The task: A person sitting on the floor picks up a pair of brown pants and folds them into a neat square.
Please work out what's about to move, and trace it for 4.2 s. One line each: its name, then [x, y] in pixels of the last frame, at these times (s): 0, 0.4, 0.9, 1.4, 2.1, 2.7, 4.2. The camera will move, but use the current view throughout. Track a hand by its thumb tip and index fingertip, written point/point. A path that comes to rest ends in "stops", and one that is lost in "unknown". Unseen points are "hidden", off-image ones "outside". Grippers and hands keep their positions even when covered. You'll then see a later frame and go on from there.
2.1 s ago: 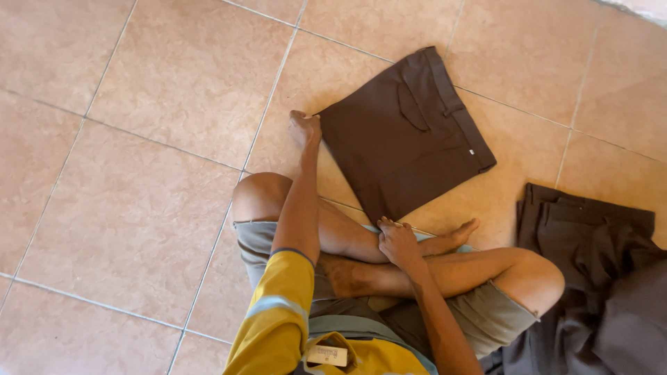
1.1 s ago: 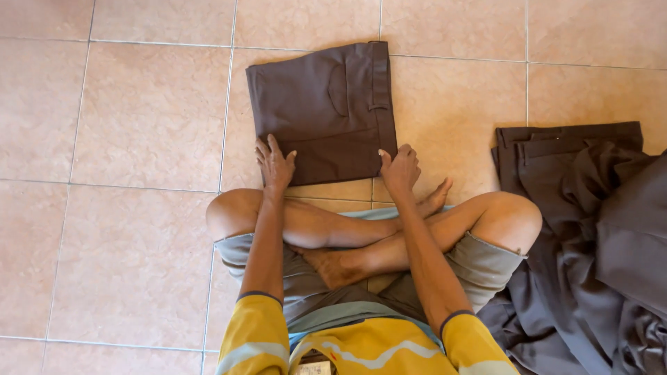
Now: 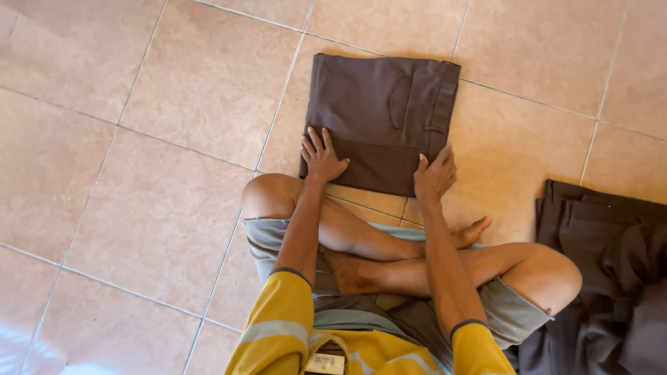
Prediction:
brown pants: [379, 123] [379, 123] [379, 123] [379, 123] [383, 131] [292, 138] [106, 222]
left hand: [349, 162]/[324, 130] [332, 145]/[322, 130] [325, 139]/[308, 133] [326, 134]/[306, 132] [325, 133]/[310, 127] [255, 133]/[251, 135] [192, 246]/[150, 261]
right hand: [422, 153]/[448, 143] [424, 168]/[448, 169] [428, 165]/[448, 170] [433, 156]/[448, 168] [426, 154]/[442, 160] [395, 110]/[405, 115] [215, 201]/[198, 183]

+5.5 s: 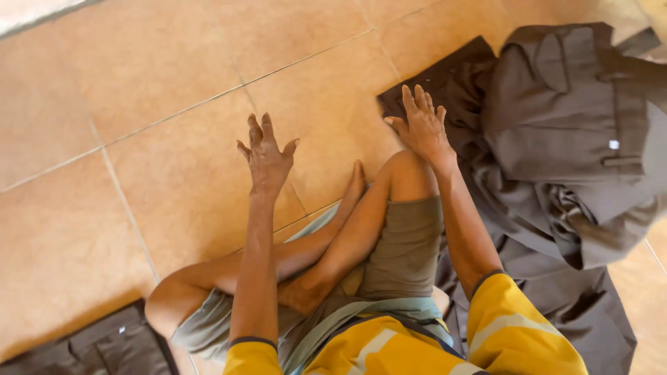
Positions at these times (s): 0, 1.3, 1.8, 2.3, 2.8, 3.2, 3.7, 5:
brown pants: [568, 104] [536, 99] [468, 87] [312, 85] [248, 139] [236, 147] [240, 167] [273, 156]
left hand: [297, 144]/[266, 117] [485, 116]/[470, 107] [432, 61]/[436, 58] [225, 81]/[223, 83] [231, 191]/[187, 207] [218, 187]/[176, 208] [219, 172]/[196, 156] [252, 196]/[238, 183]
right hand: [389, 119]/[405, 88] [454, 181]/[467, 169] [465, 130]/[513, 103] [339, 119]/[348, 98] [294, 147]/[322, 118] [270, 175]/[267, 161] [252, 252]/[248, 245] [277, 181]/[265, 170]

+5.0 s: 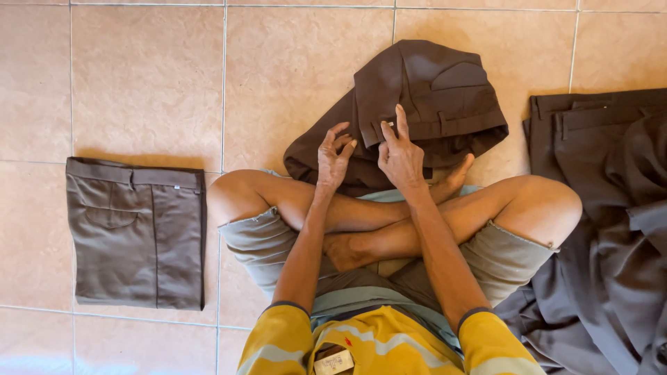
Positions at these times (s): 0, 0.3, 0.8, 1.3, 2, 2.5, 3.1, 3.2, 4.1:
brown pants: [401, 115] [399, 115] [398, 117] [388, 111] [365, 86] [366, 84] [358, 86] [358, 85] [346, 90]
left hand: [354, 143]/[348, 122] [353, 141]/[348, 122] [354, 144]/[349, 122] [338, 93]/[326, 82] [230, 102]/[232, 118] [211, 116]/[216, 125] [201, 123]/[212, 135] [200, 123]/[211, 135] [258, 112]/[229, 109]
right hand: [388, 143]/[383, 125] [382, 146]/[379, 132] [374, 150]/[375, 135] [332, 179]/[337, 151] [414, 128]/[427, 105] [431, 85]/[428, 54] [441, 60]/[435, 58] [444, 57]/[438, 59] [434, 123]/[437, 128]

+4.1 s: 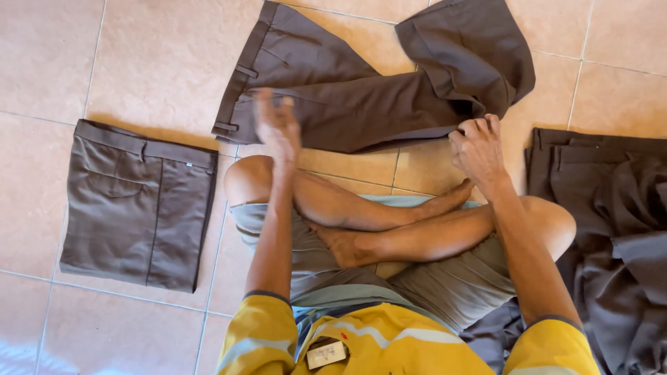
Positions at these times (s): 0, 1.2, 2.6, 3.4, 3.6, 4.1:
brown pants: [375, 94] [358, 106] [349, 104] [335, 104] [342, 104] [343, 102]
left hand: [290, 100]/[264, 92] [305, 89]/[310, 77] [330, 142]/[326, 112] [306, 120]/[289, 96] [331, 112]/[324, 92] [347, 121]/[326, 95]
right hand: [454, 136]/[456, 140] [428, 145]/[433, 143] [445, 142]/[447, 139] [452, 134]/[456, 134] [457, 132]/[465, 138] [479, 127]/[483, 137]

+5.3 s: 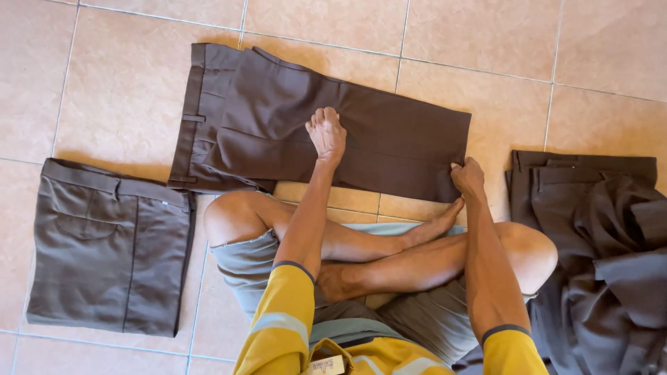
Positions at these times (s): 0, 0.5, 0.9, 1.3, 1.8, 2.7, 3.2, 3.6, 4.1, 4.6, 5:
brown pants: [313, 127] [325, 130] [323, 132] [309, 126] [334, 130] [330, 136] [317, 133] [343, 141] [344, 140] [329, 136] [341, 135]
left hand: [337, 118]/[334, 119] [354, 145]/[342, 121] [351, 151]/[339, 125] [357, 189]/[356, 167] [363, 189]/[360, 172] [354, 165]/[344, 158] [347, 169]/[337, 159] [358, 177]/[351, 168] [402, 173]/[390, 163] [334, 162]/[326, 155] [348, 164]/[343, 158]
right hand: [454, 163]/[462, 164] [461, 157]/[468, 159] [465, 159]/[471, 160] [440, 146]/[438, 149] [475, 157]/[486, 156] [402, 152]/[399, 144] [440, 149]/[445, 150] [468, 158]/[498, 152] [470, 156]/[495, 151] [465, 155]/[466, 157] [473, 160]/[481, 164]

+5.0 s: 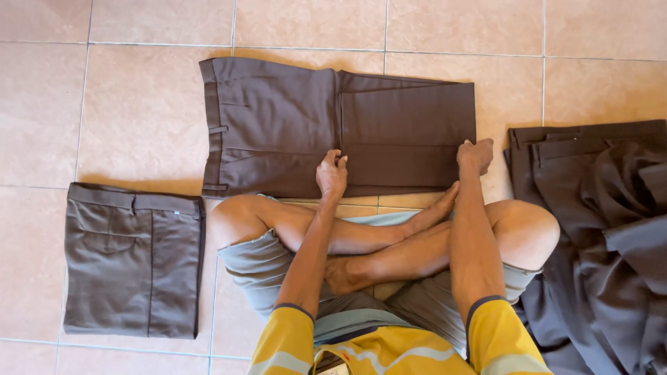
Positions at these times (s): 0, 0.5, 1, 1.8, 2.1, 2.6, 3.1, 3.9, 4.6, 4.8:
brown pants: [336, 132] [338, 129] [346, 138] [337, 123] [349, 121] [350, 124] [352, 123] [356, 92] [368, 119] [369, 121]
left hand: [345, 159]/[340, 154] [341, 166]/[337, 153] [362, 173]/[369, 183] [377, 183]/[377, 184] [314, 150]/[301, 145] [292, 163]/[284, 160] [313, 143]/[303, 139] [375, 143]/[379, 134] [358, 194]/[348, 165] [357, 189]/[350, 168]
right hand: [470, 142]/[479, 145] [476, 133]/[482, 135] [432, 78]/[441, 76] [404, 139]/[411, 140] [393, 145]/[416, 129] [383, 148]/[403, 130] [384, 152]/[404, 132] [419, 143]/[406, 148] [401, 154]/[416, 159] [411, 159]/[417, 161]

